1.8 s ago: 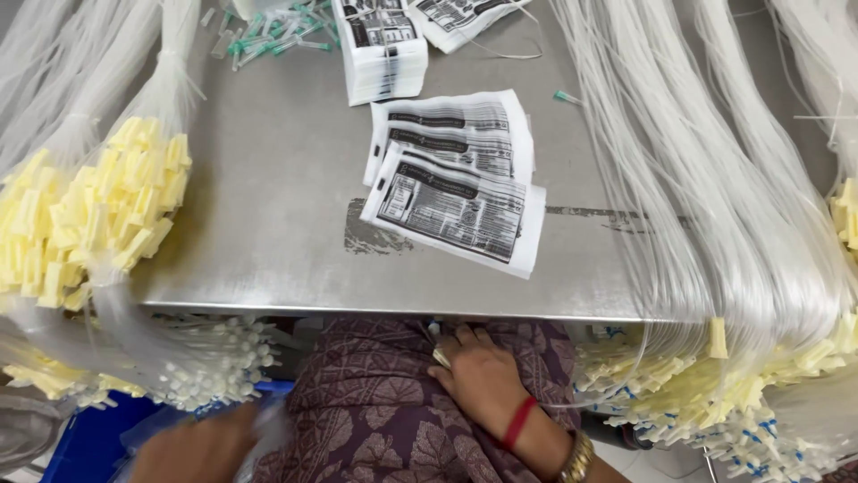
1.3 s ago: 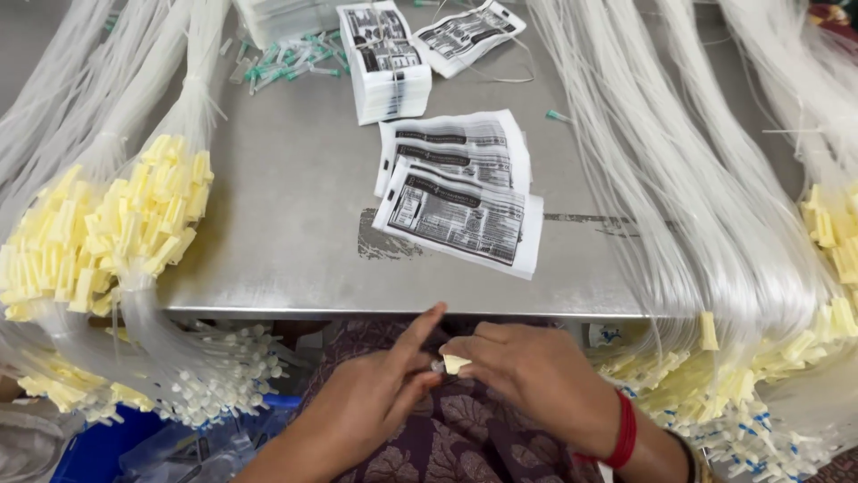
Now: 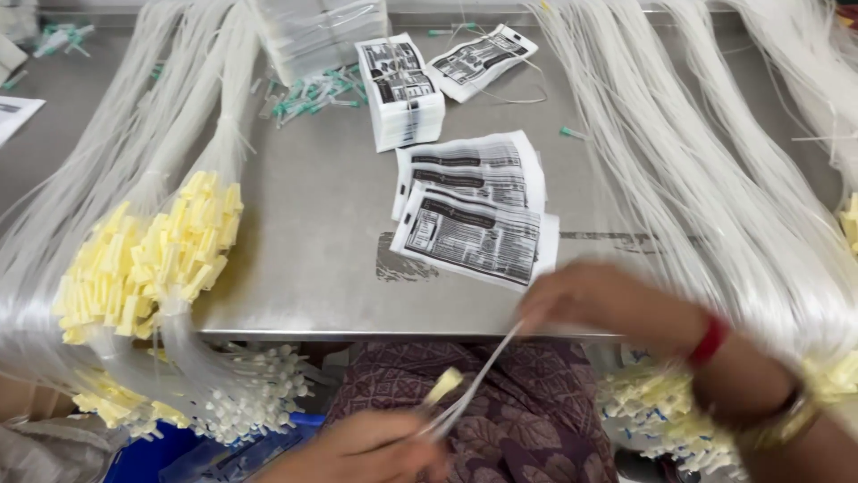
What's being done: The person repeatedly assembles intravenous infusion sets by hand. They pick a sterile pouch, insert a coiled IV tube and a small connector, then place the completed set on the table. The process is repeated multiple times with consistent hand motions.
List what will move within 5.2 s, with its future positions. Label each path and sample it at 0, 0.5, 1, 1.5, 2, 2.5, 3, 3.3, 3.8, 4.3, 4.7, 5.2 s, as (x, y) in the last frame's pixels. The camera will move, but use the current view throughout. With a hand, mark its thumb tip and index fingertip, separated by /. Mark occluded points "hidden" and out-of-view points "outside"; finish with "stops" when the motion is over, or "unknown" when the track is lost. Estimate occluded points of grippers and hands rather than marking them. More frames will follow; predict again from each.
clear IV tube with yellow clamp: (456, 402) (427, 408) (472, 377) (475, 359) (438, 301) (343, 238) (323, 239) (362, 243) (426, 262) (482, 278) (498, 336) (513, 377)
green capped needle connector: (571, 133) (571, 133) (571, 133) (571, 133) (571, 133) (571, 133) (547, 143) (452, 258) (500, 299) (547, 332) (600, 307) hidden
left hand: (417, 419)/(426, 439) (348, 449)/(353, 449) (439, 369)/(443, 405) (486, 379)/(492, 345) (433, 332)/(442, 353) (390, 266)/(397, 270) (364, 250)/(368, 253) (402, 255)/(398, 258) (469, 286)/(470, 287) (524, 318)/(525, 321) (485, 330)/(480, 348) (501, 393)/(492, 385)
right hand: (545, 332)/(533, 332) (583, 295)/(565, 296) (498, 344)/(493, 348) (494, 300)/(482, 303) (497, 259)/(479, 251) (384, 222)/(382, 230) (556, 145)/(562, 144) (479, 267)/(481, 257) (506, 313)/(517, 298) (554, 324)/(540, 354) (611, 307)/(598, 306) (543, 339)/(504, 329)

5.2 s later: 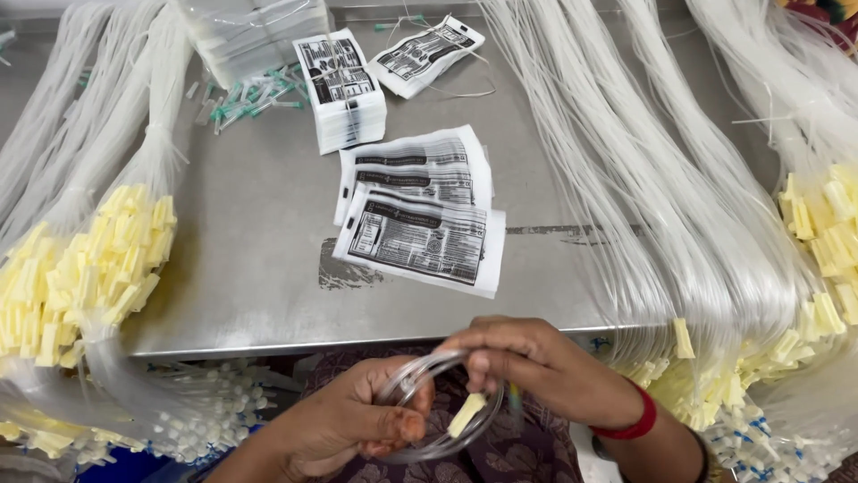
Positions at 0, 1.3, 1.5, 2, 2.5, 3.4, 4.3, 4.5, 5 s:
clear IV tube with yellow clamp: (442, 405) (574, 242) (572, 238) (545, 241) (544, 245) (530, 258) (497, 265) (505, 266) (479, 281)
green capped needle connector: hidden (554, 257) (551, 252) (517, 254) (509, 261) (493, 271) hidden hidden hidden
printed sterile pouch: (418, 241) (402, 239) (404, 238) (403, 247) (408, 261) (411, 261) (407, 298) (415, 303) (421, 287)
left hand: (424, 427)/(420, 416) (487, 269)/(464, 253) (477, 258)/(466, 249) (469, 263)/(467, 254) (478, 272)/(476, 261) (477, 267)/(472, 263) (477, 262)/(472, 262) (475, 264)/(471, 264) (477, 269)/(471, 272)
right hand: (474, 362)/(437, 353) (595, 216)/(577, 215) (595, 213)/(576, 210) (552, 214)/(540, 217) (541, 225)/(533, 227) (532, 232)/(518, 223) (481, 268)/(509, 228) (500, 276)/(538, 215) (488, 319)/(508, 284)

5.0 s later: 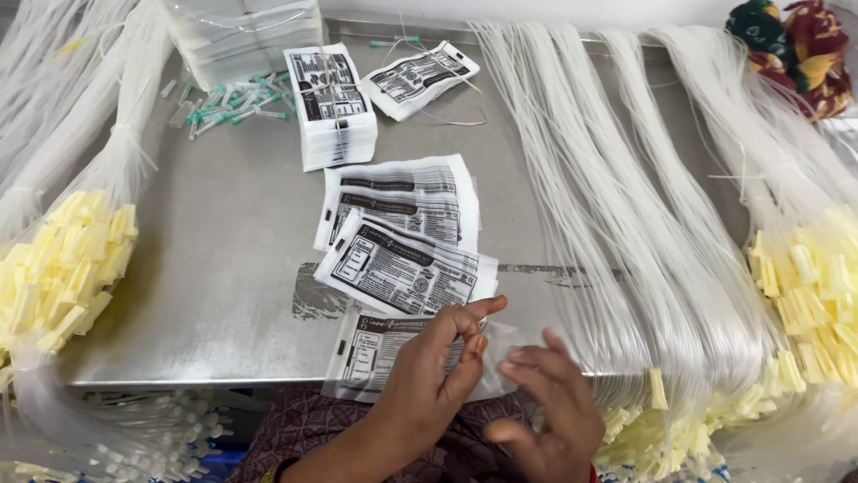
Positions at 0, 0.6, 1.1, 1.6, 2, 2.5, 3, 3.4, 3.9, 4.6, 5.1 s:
printed sterile pouch: (416, 357) (248, 475) hidden hidden hidden hidden hidden hidden hidden hidden hidden
clear IV tube with yellow clamp: hidden hidden (580, 426) (416, 331) (425, 421) (377, 437) (268, 442) (412, 457) (420, 419) (575, 286) (578, 273)
printed sterile pouch: (405, 268) (405, 268) (405, 268) (405, 268) (405, 268) (405, 268) (405, 268) (405, 268) (405, 268) (426, 239) (422, 242)
left hand: (484, 345)/(477, 346) (283, 453)/(272, 448) (485, 460)/(492, 393) (221, 419)/(255, 422) (357, 463)/(368, 481) outside outside (373, 425)/(380, 463) (431, 434)/(426, 380) (476, 324)/(467, 319) (474, 289)/(467, 282)
right hand: (495, 406)/(517, 363) (536, 418)/(530, 422) (605, 450)/(584, 426) (515, 320)/(506, 309) (489, 367)/(477, 365) (489, 328)/(476, 331) (518, 304)/(498, 311) (432, 412)/(426, 409) (443, 387)/(419, 355) (588, 265)/(567, 270) (604, 254)/(583, 247)

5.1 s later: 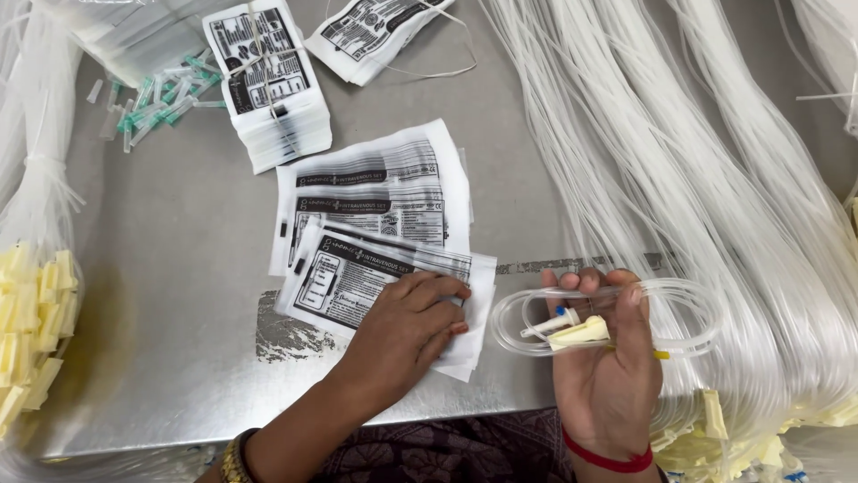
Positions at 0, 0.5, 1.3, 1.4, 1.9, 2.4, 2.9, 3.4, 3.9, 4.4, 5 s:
clear IV tube with yellow clamp: (603, 319) (560, 334) (501, 395) (482, 411) outside hidden hidden hidden hidden hidden hidden
printed sterile pouch: (382, 295) (366, 315) (360, 425) (351, 443) outside outside outside outside hidden hidden hidden
clear IV tube with yellow clamp: hidden hidden hidden hidden hidden hidden hidden hidden hidden outside (321, 469)
left hand: (465, 335)/(457, 326) (463, 341)/(460, 336) (467, 395)/(467, 395) (461, 405)/(461, 404) outside/(368, 481) outside outside outside/(255, 476) outside/(306, 477) outside outside
right hand: (641, 291)/(610, 280) (567, 303)/(547, 303) (520, 408)/(519, 361) (498, 452)/(519, 397) outside outside outside (476, 439)/(472, 439) (589, 390)/(584, 385) outside outside

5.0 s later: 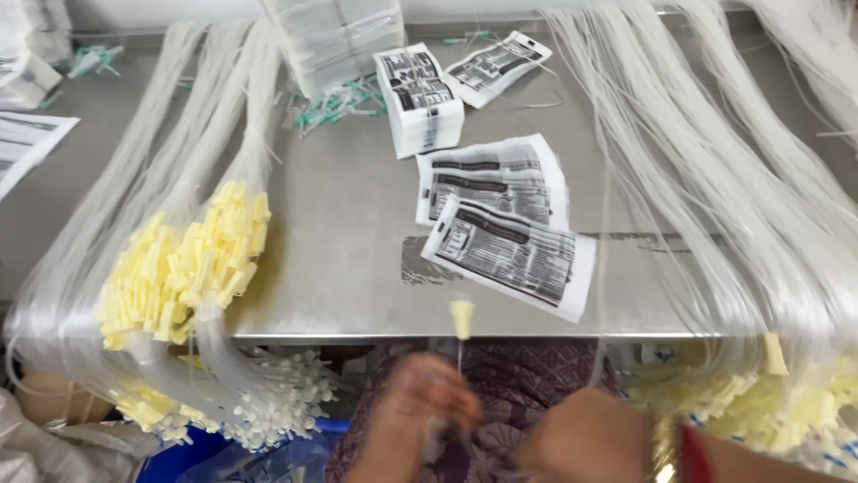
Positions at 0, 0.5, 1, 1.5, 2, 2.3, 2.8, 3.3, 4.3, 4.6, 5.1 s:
clear IV tube with yellow clamp: (461, 362) (427, 363) (429, 391) (441, 358) (497, 379) (529, 380) (686, 275) (680, 270) (656, 266) stops
left hand: (401, 367)/(427, 376) (409, 368)/(419, 382) (407, 370)/(408, 369) (436, 370)/(445, 389) (500, 391)/(495, 359) (540, 436)/(555, 421) (574, 302)/(564, 299) (581, 299)/(561, 283) (573, 283)/(572, 277) (564, 282)/(564, 279) (570, 288)/(567, 284)
right hand: (542, 455)/(555, 448) (545, 441)/(550, 431) (525, 398)/(541, 409) (502, 375)/(506, 371) (523, 331)/(514, 325) (533, 358)/(514, 306) (680, 258)/(658, 260) (704, 249)/(684, 244) (648, 243)/(643, 238) (639, 253)/(645, 248) (625, 252)/(639, 243)

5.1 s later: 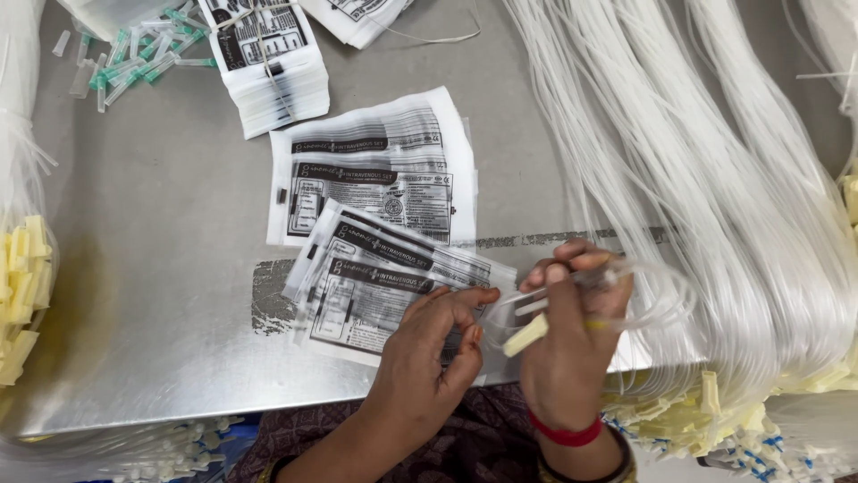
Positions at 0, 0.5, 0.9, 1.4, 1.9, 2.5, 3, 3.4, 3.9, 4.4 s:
clear IV tube with yellow clamp: (587, 306) (556, 351) (502, 359) hidden hidden hidden hidden hidden hidden hidden
printed sterile pouch: (399, 317) (403, 345) (389, 393) (298, 431) hidden hidden hidden hidden hidden hidden
clear IV tube with yellow clamp: hidden hidden hidden hidden hidden (417, 467) (289, 303) (298, 428) (154, 436) outside
left hand: (478, 334)/(473, 329) (491, 347)/(486, 341) (482, 370)/(480, 362) (395, 470)/(389, 418) (272, 440)/(267, 422) outside/(400, 375) (179, 399)/(216, 399) outside outside (97, 476)/outside
right hand: (552, 276)/(570, 267) (516, 321)/(526, 268) (514, 374)/(515, 299) (406, 453)/(398, 430) (577, 367)/(583, 361) (434, 434)/(446, 394) (553, 382)/(535, 387) (598, 253)/(584, 251) (570, 253)/(561, 258) (503, 335)/(466, 327)

